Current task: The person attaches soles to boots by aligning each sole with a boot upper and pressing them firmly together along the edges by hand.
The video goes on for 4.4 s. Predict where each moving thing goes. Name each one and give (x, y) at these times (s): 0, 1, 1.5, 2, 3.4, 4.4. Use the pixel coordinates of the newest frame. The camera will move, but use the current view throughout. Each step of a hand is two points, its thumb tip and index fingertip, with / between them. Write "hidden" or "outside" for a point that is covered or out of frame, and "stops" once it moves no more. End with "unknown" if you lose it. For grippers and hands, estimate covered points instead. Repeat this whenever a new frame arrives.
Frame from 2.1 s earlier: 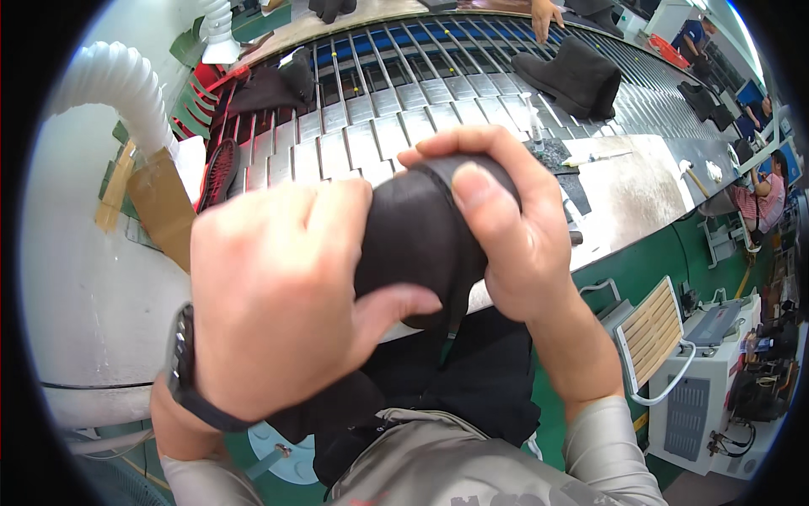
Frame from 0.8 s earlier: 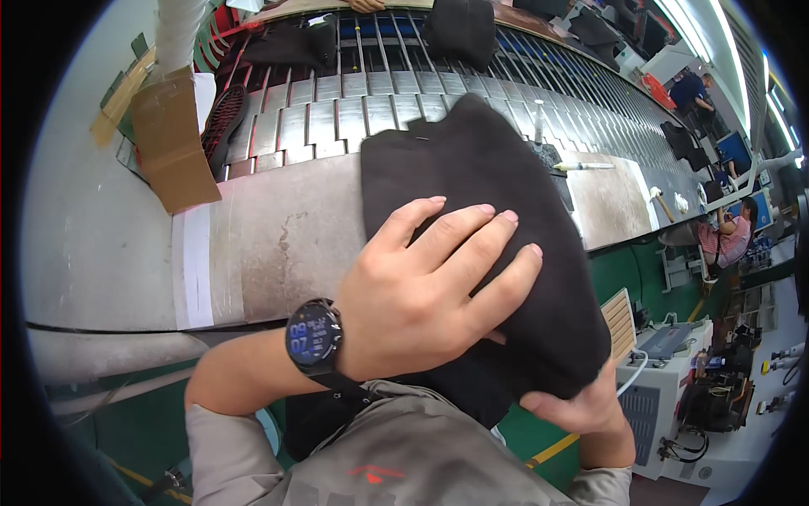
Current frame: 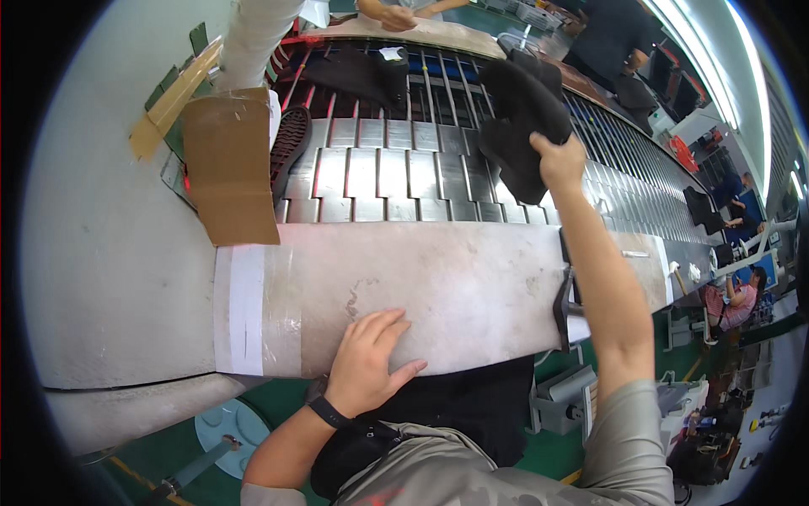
black suede boot with sole: (522, 124) (542, 155) stops
left hand: (414, 359)/(402, 317) (401, 236)/(385, 214) (402, 234)/(386, 215) (401, 235)/(387, 214) (396, 234)/(381, 214) (391, 233)/(375, 213)
right hand: (535, 133)/(544, 123) (483, 257)/(485, 255) (485, 253)/(485, 253) (490, 250)/(489, 252) (483, 256)/(497, 272) (478, 256)/(492, 271)

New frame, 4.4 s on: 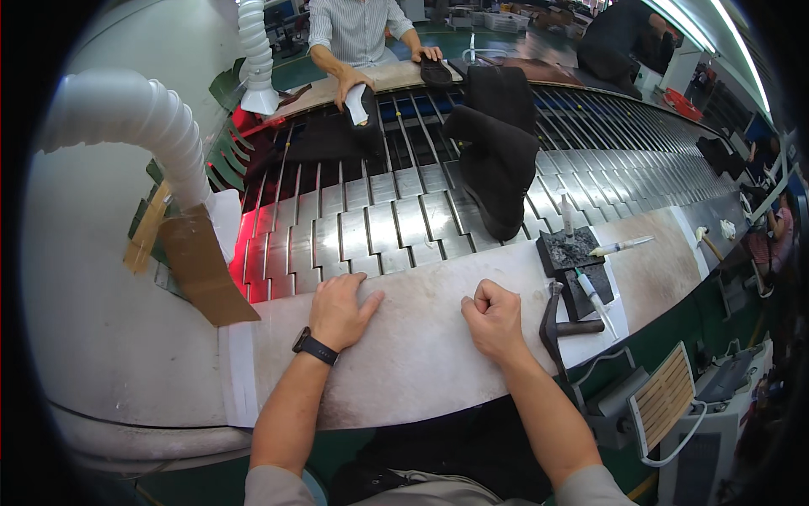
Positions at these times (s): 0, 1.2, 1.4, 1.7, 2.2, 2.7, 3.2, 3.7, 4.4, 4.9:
right hand: (468, 296)/(485, 308) (464, 296)/(476, 306) (464, 300)/(477, 309) (461, 298)/(475, 309) (595, 313)/(608, 296) (608, 316)/(617, 298) (598, 312)/(615, 281) (424, 271)/(440, 276) (435, 257)/(458, 275) (434, 259)/(454, 276)

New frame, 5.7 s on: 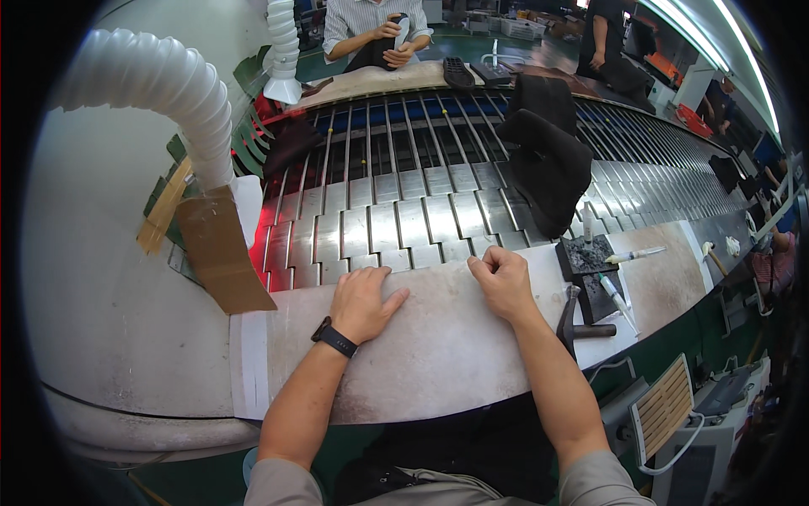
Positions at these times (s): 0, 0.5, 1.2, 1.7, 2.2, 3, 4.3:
black rubber sole: hidden hidden hidden hidden (344, 232) (430, 330) (435, 338)
left hand: (404, 288)/(387, 268) (402, 289)/(386, 267) (336, 210)/(309, 201) (273, 211)/(254, 206) (337, 258)/(332, 206) (421, 289)/(393, 256) (411, 282)/(400, 261)
right hand: (472, 255)/(490, 273) (470, 257)/(488, 274) (464, 258)/(482, 275) (450, 268)/(466, 282) (448, 258)/(461, 275) (440, 263)/(443, 260) (442, 274)/(444, 264)

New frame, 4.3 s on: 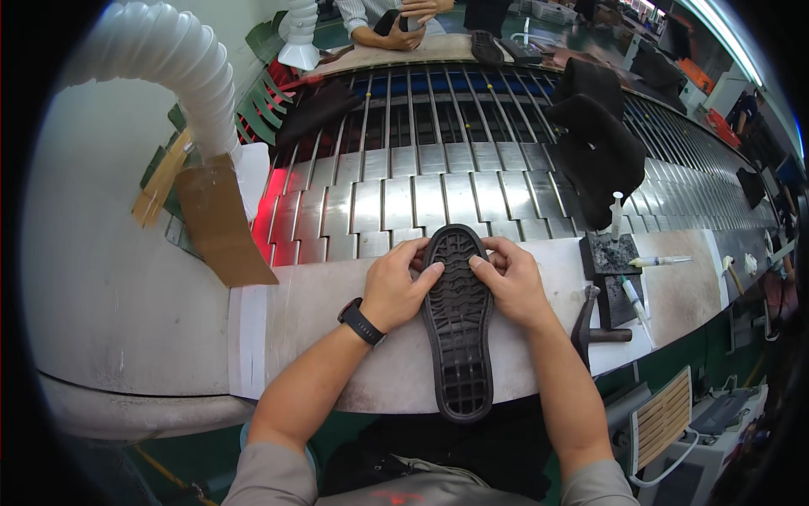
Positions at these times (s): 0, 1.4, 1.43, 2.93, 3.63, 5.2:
black rubber sole: (458, 323) (464, 322) (463, 322) (463, 295) (474, 228) (522, 402)
black suede boot upper: (316, 114) (316, 114) (316, 114) (316, 114) (320, 109) outside
left hand: (438, 263)/(428, 238) (436, 264)/(425, 240) (436, 264)/(425, 240) (409, 170)/(388, 157) (291, 115)/(271, 110) outside/(283, 439)
right hand: (472, 257)/(474, 246) (468, 255)/(470, 245) (468, 255)/(470, 245) (487, 252)/(494, 228) (481, 277)/(492, 247) (429, 473)/(422, 455)

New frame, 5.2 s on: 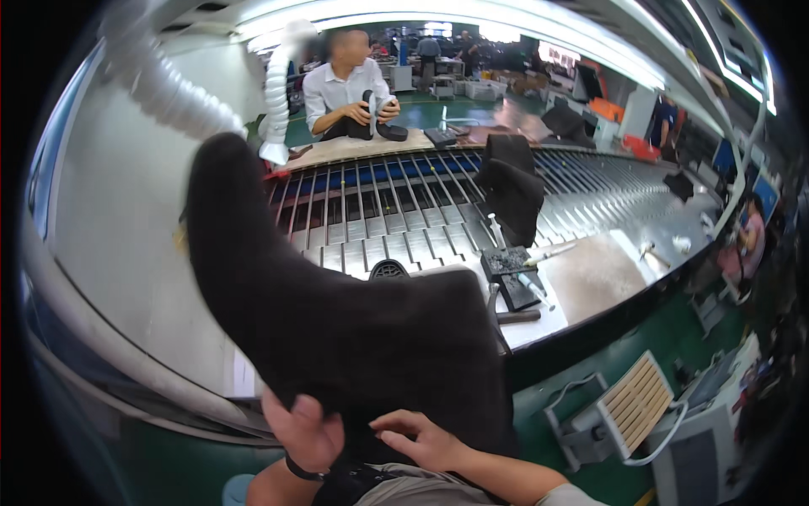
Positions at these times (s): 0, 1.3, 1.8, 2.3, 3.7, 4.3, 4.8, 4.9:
black rubber sole: (389, 271) (389, 271) (395, 322) (379, 358) (400, 394) (365, 357) (371, 342) (370, 341)
black suede boot upper: (341, 329) (484, 408) (472, 388) (462, 380) (483, 393) (454, 403) (403, 386) (402, 387)
left hand: (294, 390)/(281, 329) (472, 393)/(456, 353) (389, 268)/(374, 250) (348, 316)/(363, 318) (336, 351)/(380, 351) (342, 380)/(372, 323) (391, 431)/(418, 331) (397, 428)/(419, 333)
right hand: (389, 436)/(382, 426) (470, 408)/(443, 414) (510, 387)/(445, 405) (524, 380)/(458, 395) (475, 401)/(460, 393) (457, 412)/(451, 410) (403, 416)/(429, 393) (399, 417)/(428, 392)

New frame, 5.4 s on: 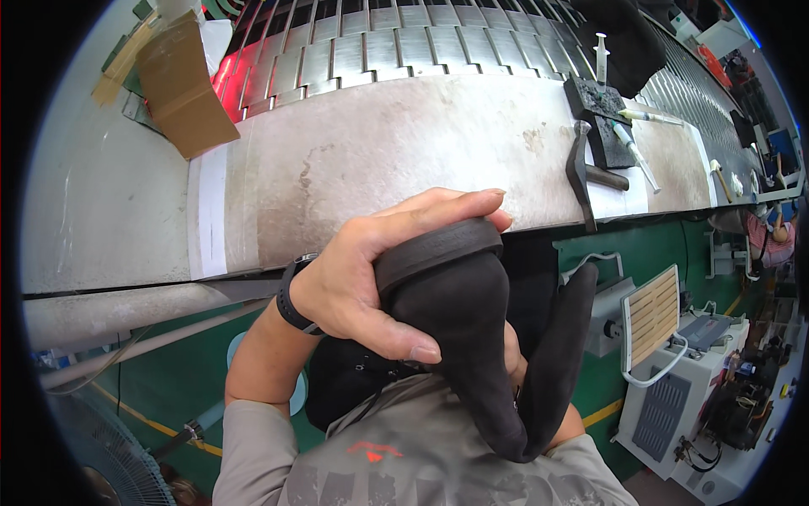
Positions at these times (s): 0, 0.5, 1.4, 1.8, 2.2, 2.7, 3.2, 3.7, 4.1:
black rubber sole: (436, 248) (440, 247) (442, 252) outside (493, 57) (495, 66) (499, 64) (458, 55) (441, 61)
black suede boot upper: (470, 348) (470, 345) (471, 345) (504, 187) (422, 103) (424, 90) (422, 83) (396, 105) (387, 143)
left hand: (427, 372)/(492, 189) (433, 369)/(494, 188) (431, 360)/(497, 214) (525, 296)/outside (457, 144)/(396, 21) (462, 155)/(397, 22) (455, 152)/(388, 17) (434, 128)/(377, 22) (413, 116)/(370, 26)
right hand: (476, 324)/(488, 280) (478, 329)/(489, 283) (488, 308)/(519, 267) (545, 214)/(483, 178) (454, 170)/(460, 151) (471, 19)/outside (477, 13)/outside (447, 83)/(455, 12) (435, 91)/(443, 53)

